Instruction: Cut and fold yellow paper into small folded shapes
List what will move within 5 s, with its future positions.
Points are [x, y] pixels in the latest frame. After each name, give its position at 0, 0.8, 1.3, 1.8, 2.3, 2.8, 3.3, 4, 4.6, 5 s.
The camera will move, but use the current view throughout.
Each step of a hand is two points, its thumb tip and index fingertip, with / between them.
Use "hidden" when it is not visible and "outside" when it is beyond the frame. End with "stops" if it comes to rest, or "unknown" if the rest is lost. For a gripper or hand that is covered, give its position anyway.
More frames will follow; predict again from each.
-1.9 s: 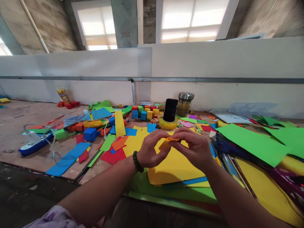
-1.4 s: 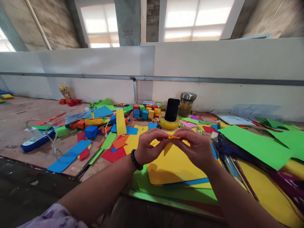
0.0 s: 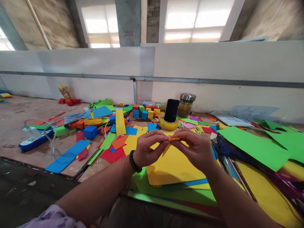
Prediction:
folded yellow paper strip: [170, 142] [168, 148] [168, 150] [167, 143] [166, 147] [170, 149] [170, 150] [172, 150] [177, 145] [177, 145]
left hand: [168, 142]/[171, 142] [168, 140]/[171, 141] [169, 139]/[171, 141] [167, 139]/[169, 141] [170, 140]/[168, 144] [175, 141]/[172, 151] [173, 141]/[170, 148] [174, 145]/[166, 152] [176, 147]/[169, 155] [174, 148]/[166, 156]
right hand: [172, 142]/[172, 140] [172, 141]/[174, 142] [172, 140]/[174, 141] [172, 140]/[174, 142] [171, 139]/[173, 142] [175, 132]/[177, 138] [174, 133]/[174, 137] [175, 133]/[177, 137] [181, 129]/[182, 134] [181, 128]/[183, 132]

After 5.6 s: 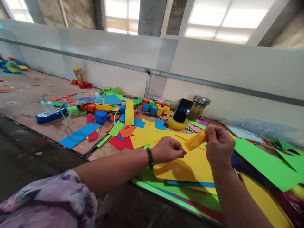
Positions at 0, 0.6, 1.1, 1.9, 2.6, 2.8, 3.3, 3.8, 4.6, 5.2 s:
folded yellow paper strip: [196, 140] [192, 140] [186, 137] [181, 140] [184, 146] [184, 146] [184, 149] [185, 151] [188, 152] [186, 149]
left hand: [185, 154]/[183, 156] [192, 144]/[188, 149] [179, 134]/[179, 136] [192, 138]/[193, 148] [199, 153]/[189, 161] [199, 155]/[190, 160] [201, 161]/[190, 156] [190, 143]/[192, 150] [194, 148]/[191, 153] [190, 142]/[187, 150]
right hand: [207, 126]/[206, 130] [204, 127]/[202, 132] [183, 137]/[185, 132] [197, 140]/[196, 138] [193, 145]/[190, 141] [193, 146]/[191, 139] [192, 147]/[194, 149] [197, 140]/[198, 143] [195, 139]/[197, 143] [198, 137]/[197, 139]

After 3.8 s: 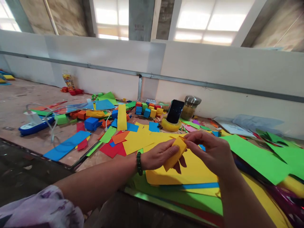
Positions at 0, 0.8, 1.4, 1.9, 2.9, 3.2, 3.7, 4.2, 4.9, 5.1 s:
folded yellow paper strip: [175, 153] [178, 154] [176, 152] [174, 147] [174, 148] [175, 149] [177, 152] [178, 151] [174, 143] [173, 143]
left hand: [180, 145]/[183, 152] [183, 150]/[182, 155] [179, 144]/[179, 152] [177, 140]/[178, 148] [175, 140]/[178, 148] [176, 142]/[178, 148] [179, 146]/[179, 152] [183, 149]/[179, 153] [178, 144]/[174, 149] [176, 141]/[174, 145]
right hand: [186, 141]/[188, 144] [184, 141]/[186, 144] [186, 138]/[186, 141] [179, 141]/[183, 143] [185, 138]/[180, 137] [183, 140]/[183, 138] [184, 141]/[185, 144] [182, 140]/[185, 144] [190, 134]/[187, 137] [180, 140]/[183, 141]

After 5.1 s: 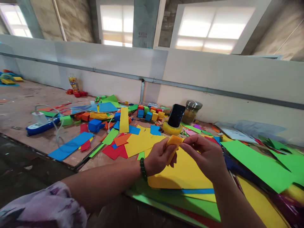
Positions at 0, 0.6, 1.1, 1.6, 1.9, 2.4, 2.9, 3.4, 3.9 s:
folded yellow paper strip: [174, 146] [174, 149] [175, 153] [174, 159] [173, 154] [175, 151] [177, 153] [180, 157] [181, 157]
right hand: [181, 144]/[184, 145] [183, 141]/[183, 145] [179, 144]/[181, 149] [177, 145]/[181, 152] [179, 145]/[178, 148] [184, 148]/[178, 141] [184, 148]/[178, 142] [183, 145]/[182, 145] [181, 145]/[183, 147]

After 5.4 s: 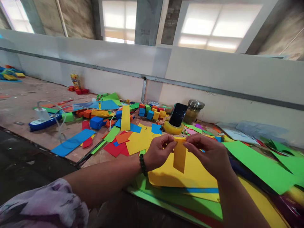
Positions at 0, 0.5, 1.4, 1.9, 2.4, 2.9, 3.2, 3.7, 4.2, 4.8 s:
folded yellow paper strip: [180, 155] [184, 156] [183, 155] [182, 156] [179, 154] [174, 143] [171, 148] [165, 163] [170, 166] [169, 164]
left hand: [179, 143]/[174, 146] [180, 144]/[176, 149] [178, 144]/[178, 147] [179, 144]/[177, 146] [186, 149]/[178, 141] [184, 152]/[178, 139] [174, 142]/[177, 144] [160, 146]/[167, 140] [167, 196]/[172, 173] [167, 181]/[173, 177]
right hand: [184, 144]/[187, 146] [184, 143]/[188, 145] [184, 144]/[186, 139] [183, 144]/[184, 144] [183, 141]/[185, 143] [179, 140]/[183, 138] [180, 142]/[183, 137] [178, 163]/[179, 156] [183, 177]/[176, 179] [179, 169]/[183, 169]

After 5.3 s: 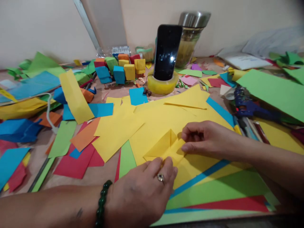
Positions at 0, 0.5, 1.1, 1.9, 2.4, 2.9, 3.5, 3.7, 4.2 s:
left hand: [170, 183]/[175, 168] [158, 199]/[162, 178] [160, 195]/[163, 179] [163, 196]/[164, 181] [168, 196]/[164, 184] [182, 216]/[175, 172] [177, 211]/[172, 179] [176, 211]/[174, 176] [173, 210]/[172, 179]
right hand: [180, 147]/[186, 144] [180, 149]/[188, 148] [176, 149]/[187, 152] [177, 146]/[184, 149] [176, 146]/[183, 149] [176, 146]/[181, 141] [181, 140]/[187, 136] [180, 156]/[190, 161] [184, 150]/[203, 154]

